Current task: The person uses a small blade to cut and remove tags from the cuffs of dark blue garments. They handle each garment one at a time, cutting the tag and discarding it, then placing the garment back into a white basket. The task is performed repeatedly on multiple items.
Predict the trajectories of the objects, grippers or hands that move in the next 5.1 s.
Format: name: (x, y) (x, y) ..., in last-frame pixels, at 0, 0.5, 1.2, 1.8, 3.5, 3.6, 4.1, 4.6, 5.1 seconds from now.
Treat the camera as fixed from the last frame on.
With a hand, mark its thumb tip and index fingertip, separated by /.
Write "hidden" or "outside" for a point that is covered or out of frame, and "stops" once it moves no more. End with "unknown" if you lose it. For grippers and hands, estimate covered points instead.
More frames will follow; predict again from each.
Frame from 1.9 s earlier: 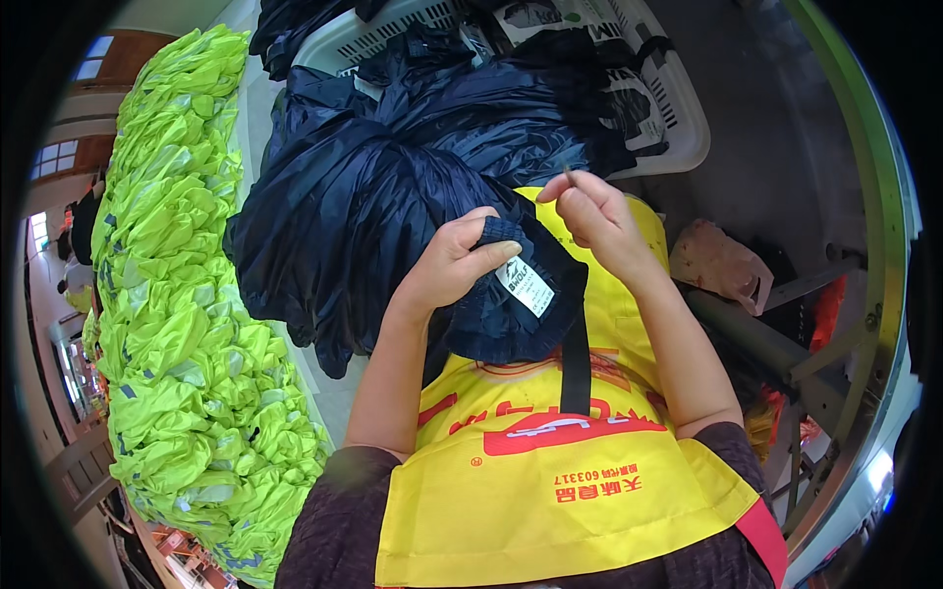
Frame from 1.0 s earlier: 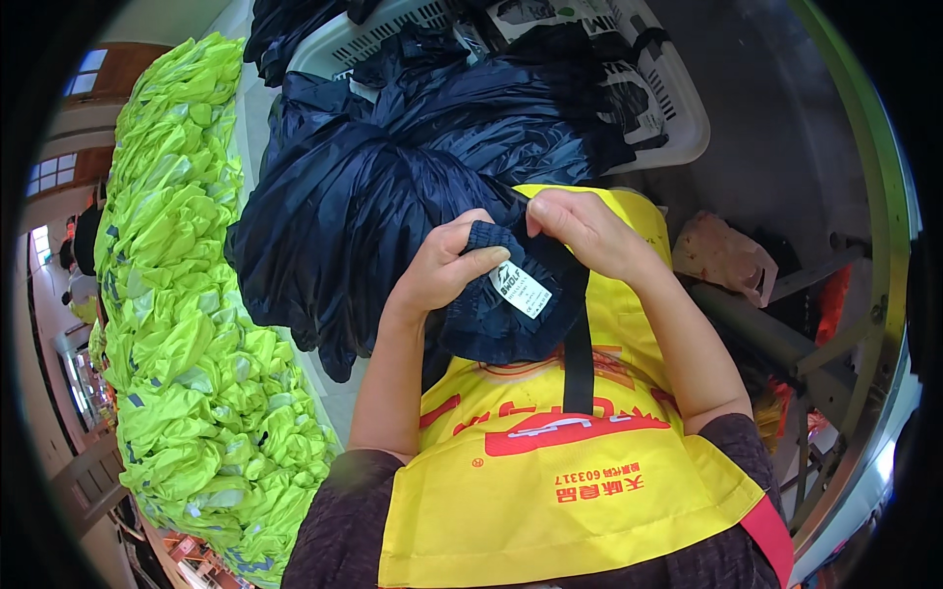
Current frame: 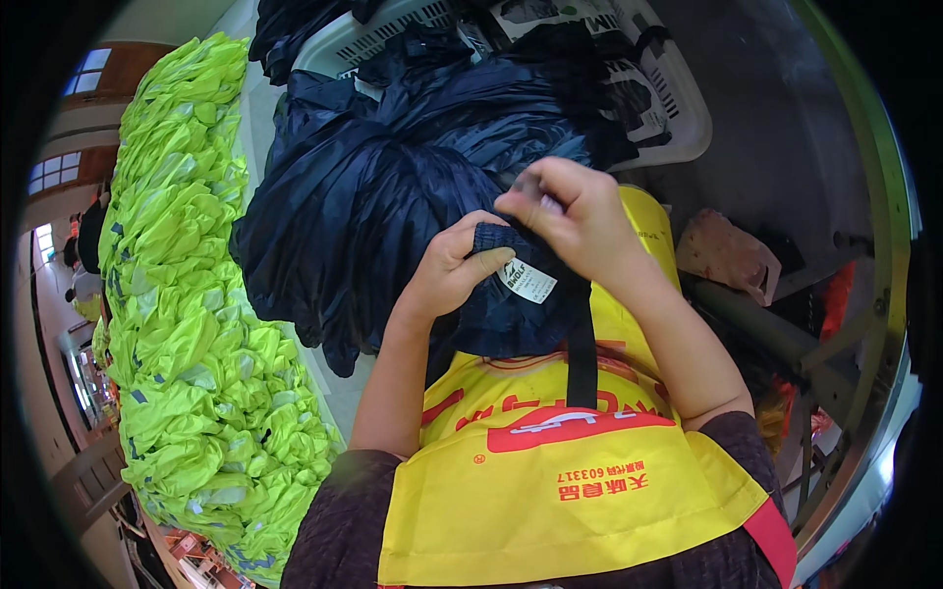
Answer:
small metal thread snips: (541, 197) (538, 227) (519, 238) (585, 205) (568, 225) (566, 221) (598, 198) (598, 196) (473, 177)
navy garment with white label: (501, 292) (497, 290) (498, 293) (507, 279) (497, 290) (497, 289) (491, 283) (414, 295) (397, 276)
left hand: (507, 258)/(514, 243) (507, 260)/(511, 249) (512, 270)/(520, 253) (493, 280)/(490, 254) (477, 261)/(489, 249) (477, 258)/(490, 249) (484, 226)/(500, 233) (367, 329)/(369, 314) (330, 343)/(330, 332)
right hand: (504, 206)/(531, 198) (544, 243)/(551, 240) (528, 250)/(540, 250) (553, 231)/(566, 201) (544, 246)/(541, 241) (543, 237)/(538, 237) (559, 212)/(558, 204) (567, 204)/(565, 218) (444, 192)/(456, 189)

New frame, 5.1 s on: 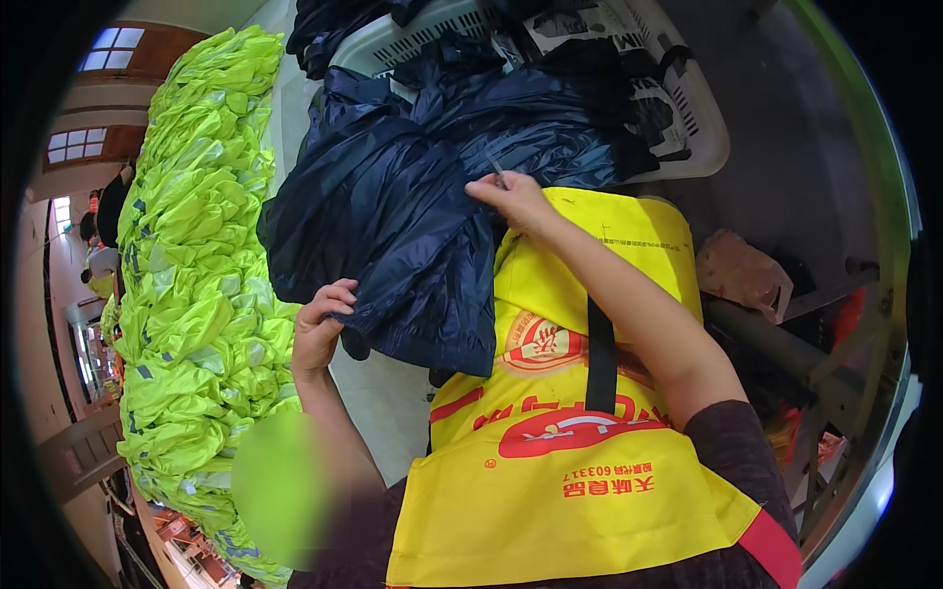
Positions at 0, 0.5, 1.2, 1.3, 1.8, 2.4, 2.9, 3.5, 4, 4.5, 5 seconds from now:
small metal thread snips: (500, 177) (515, 163) (517, 173) (496, 180) (503, 178) (494, 183) (525, 167) (540, 189) (530, 194) (509, 196) (545, 166)
navy garment with white label: (420, 265) (421, 268) (421, 263) (420, 260) (415, 254) (418, 254) (416, 248) (417, 247) (420, 243) (419, 240) (428, 243)
left hand: (346, 325)/(348, 313) (344, 315)/(345, 305) (354, 311)/(358, 301) (358, 319)/(366, 305) (468, 200)/(470, 190) (475, 209)/(473, 189) (473, 188)/(471, 185) (491, 205)/(480, 172) (492, 186)/(485, 183) (490, 181)/(487, 180) (440, 165)/(443, 169)
right hand: (472, 188)/(482, 188) (487, 175)/(496, 184) (487, 186)/(498, 194) (476, 195)/(485, 197) (484, 192)/(490, 200) (485, 197)/(492, 198) (507, 184)/(509, 191) (535, 196)/(541, 213) (531, 206)/(537, 221) (510, 205)/(522, 213) (541, 175)/(543, 190)

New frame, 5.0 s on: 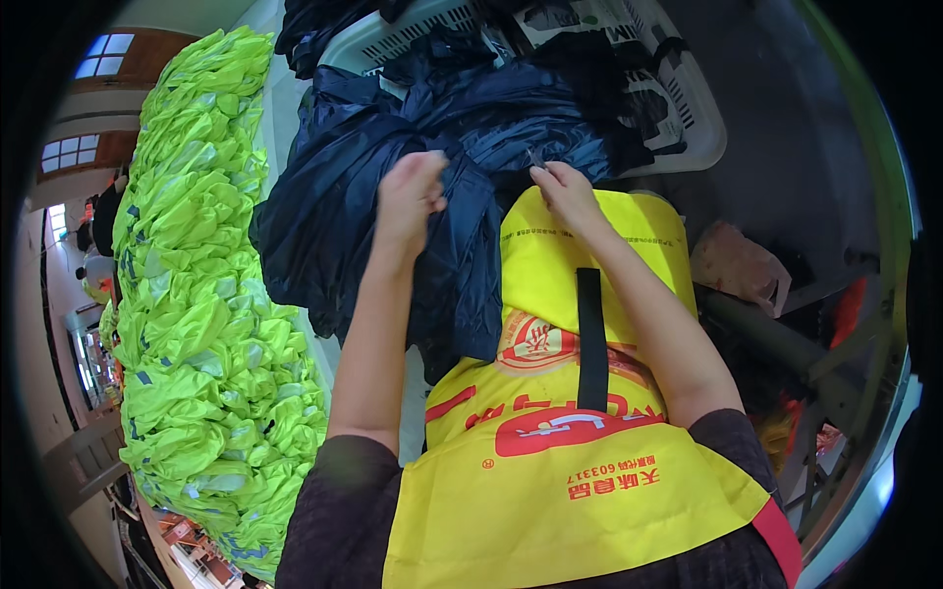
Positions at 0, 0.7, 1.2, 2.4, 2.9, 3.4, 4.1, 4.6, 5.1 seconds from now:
small metal thread snips: (538, 162) (633, 173) (696, 186) hidden hidden (514, 187) (493, 185) (530, 155) (675, 185)
navy garment with white label: (420, 243) (411, 261) (575, 177) (563, 175) (565, 168) (554, 151) (550, 149) (552, 161) (559, 166)
left hand: (430, 164)/(434, 168) (376, 268)/(379, 258) (507, 190)/(510, 167) (468, 190)/(475, 174) (488, 191)/(486, 189) (471, 188)/(471, 183) (471, 186)/(470, 184) (443, 218)/(449, 226) (523, 283)/(517, 222)
right hand: (534, 172)/(536, 186) (436, 322)/(459, 246) (668, 183)/(675, 188) (658, 210)/(672, 204) (661, 210)/(673, 205) (527, 197)/(541, 188) (505, 192)/(518, 186) (540, 165)/(546, 162) (639, 186)/(662, 181)

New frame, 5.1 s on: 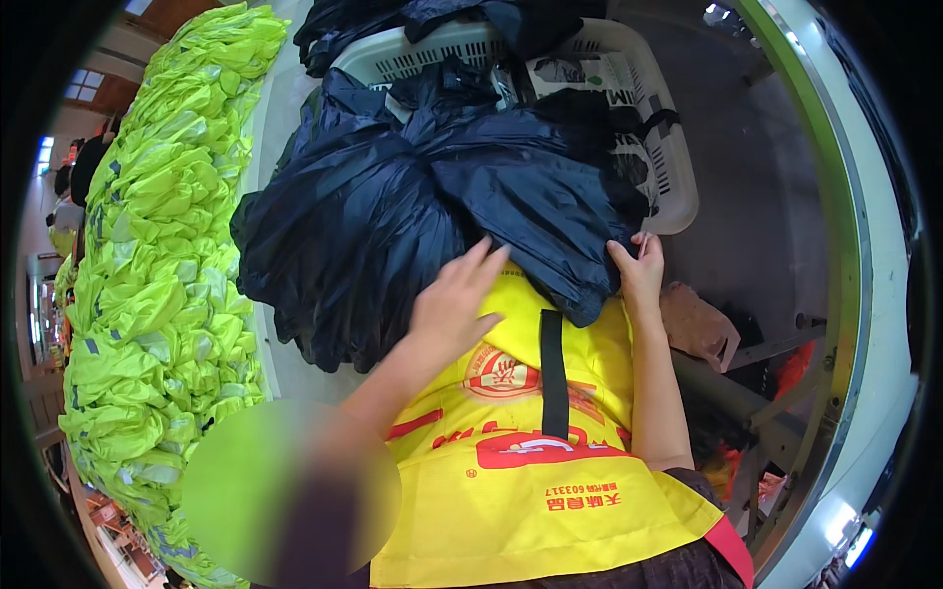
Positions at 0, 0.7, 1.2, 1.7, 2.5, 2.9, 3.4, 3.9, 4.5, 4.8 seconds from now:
small metal thread snips: (644, 244) (607, 180) (618, 200) (521, 369) (637, 253) (579, 270) (555, 271) (598, 212) (565, 206) (570, 208)
navy garment with white label: (542, 214) (328, 220) (315, 211) (324, 203) stops
navy garment with white label: hidden (518, 183) (526, 185) (494, 258) (491, 273) (490, 307) (484, 298) (498, 258) (510, 275) (513, 277)
left hand: (495, 316)/(500, 259) (304, 279)/(316, 284) (433, 199)/(425, 178) (470, 222)/(455, 195) (403, 314)/(406, 256) (443, 285)/(454, 243) (500, 257)/(487, 246) (458, 281)/(459, 280) (511, 298)/(515, 293) (522, 305)/(525, 302)
right hand: (611, 242)/(633, 239) (589, 177)/(593, 187) (593, 199)/(608, 201) (526, 351)/(524, 344) (588, 273)/(587, 265) (545, 298)/(538, 285) (529, 302)/(526, 280) (564, 240)/(566, 235) (541, 226)/(546, 236) (538, 227)/(545, 230)

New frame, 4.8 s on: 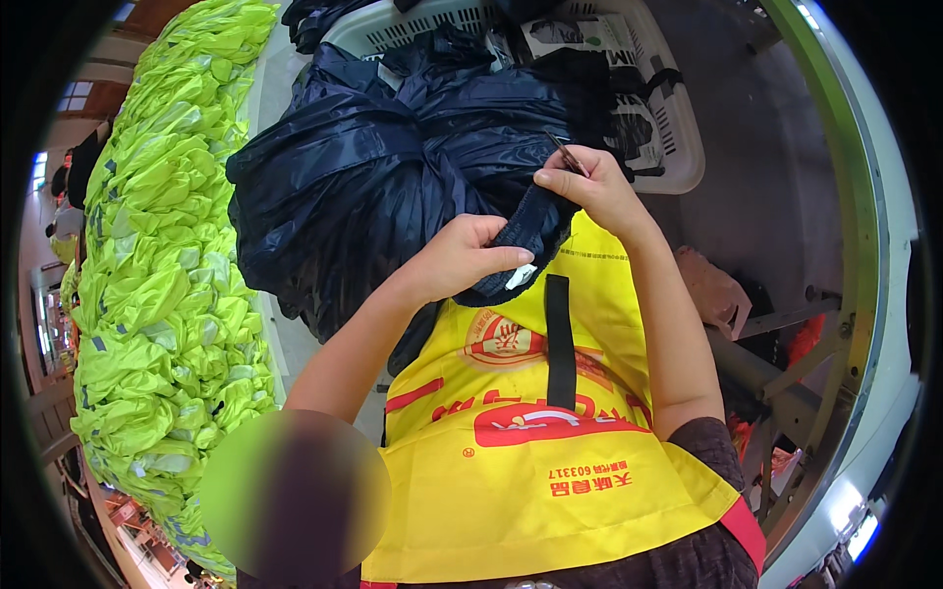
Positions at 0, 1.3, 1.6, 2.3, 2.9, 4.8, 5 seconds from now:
small metal thread snips: (569, 159) (526, 153) (584, 159) (580, 180) (621, 179) (573, 206) (563, 210)
navy garment with white label: (513, 233) (516, 234) (508, 238) (516, 247) (512, 248) (514, 256) (516, 264)
left hand: (523, 261)/(526, 257) (537, 227)/(546, 210) (534, 216)/(531, 204) (535, 215)/(528, 208) (530, 213)/(534, 216) (529, 239)/(536, 234) (535, 246)/(540, 237)
right hand: (536, 178)/(543, 183) (511, 161)/(508, 169) (572, 174)/(543, 162) (544, 179)/(535, 177) (618, 192)/(595, 196) (567, 218)/(568, 220) (538, 226)/(542, 208)

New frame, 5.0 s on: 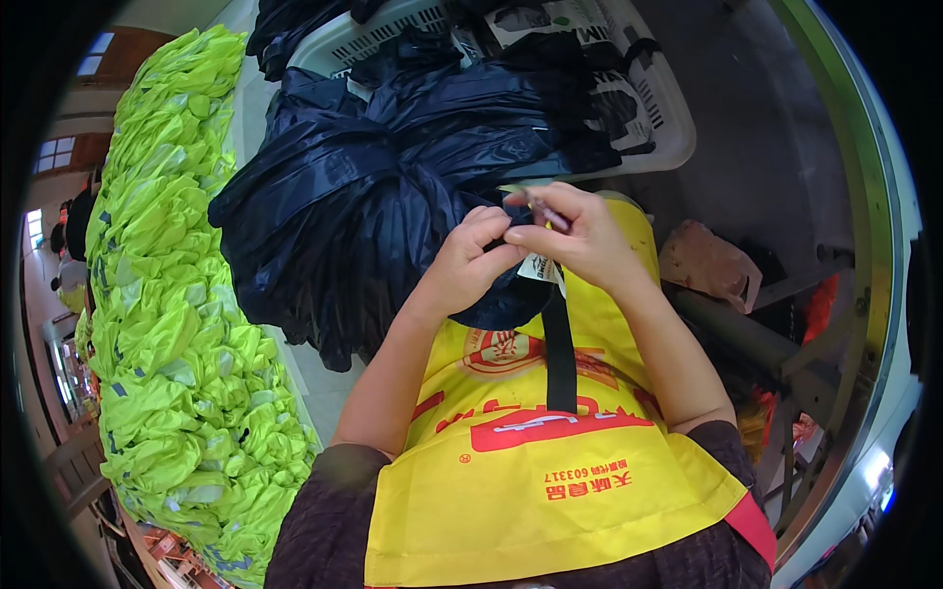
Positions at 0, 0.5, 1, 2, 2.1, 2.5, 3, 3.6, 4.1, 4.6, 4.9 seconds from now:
small metal thread snips: (542, 211) (580, 213) (531, 225) (529, 223) (566, 210) (533, 232) (534, 224) (536, 213) (530, 228) (472, 341) (531, 274)
navy garment with white label: (501, 272) (499, 268) (498, 271) (500, 275) (499, 271) (496, 271) (495, 271) (496, 272) (483, 271) (456, 282) (458, 290)
left hand: (519, 251)/(524, 241) (515, 244)/(514, 246) (513, 246)/(517, 245) (513, 248)/(518, 245) (511, 250)/(513, 249) (510, 259)/(515, 251) (503, 271)/(511, 262) (499, 277)/(511, 264) (444, 284)/(449, 266) (438, 229)/(455, 210) (466, 241)/(478, 220)
right hand: (517, 232)/(520, 211) (544, 208)/(545, 199) (536, 240)/(540, 227) (518, 219)/(527, 211) (530, 208)/(536, 207) (544, 236)/(545, 241) (537, 220)/(540, 241) (530, 216)/(533, 230) (521, 254)/(513, 233) (468, 346)/(462, 330) (482, 292)/(490, 263)

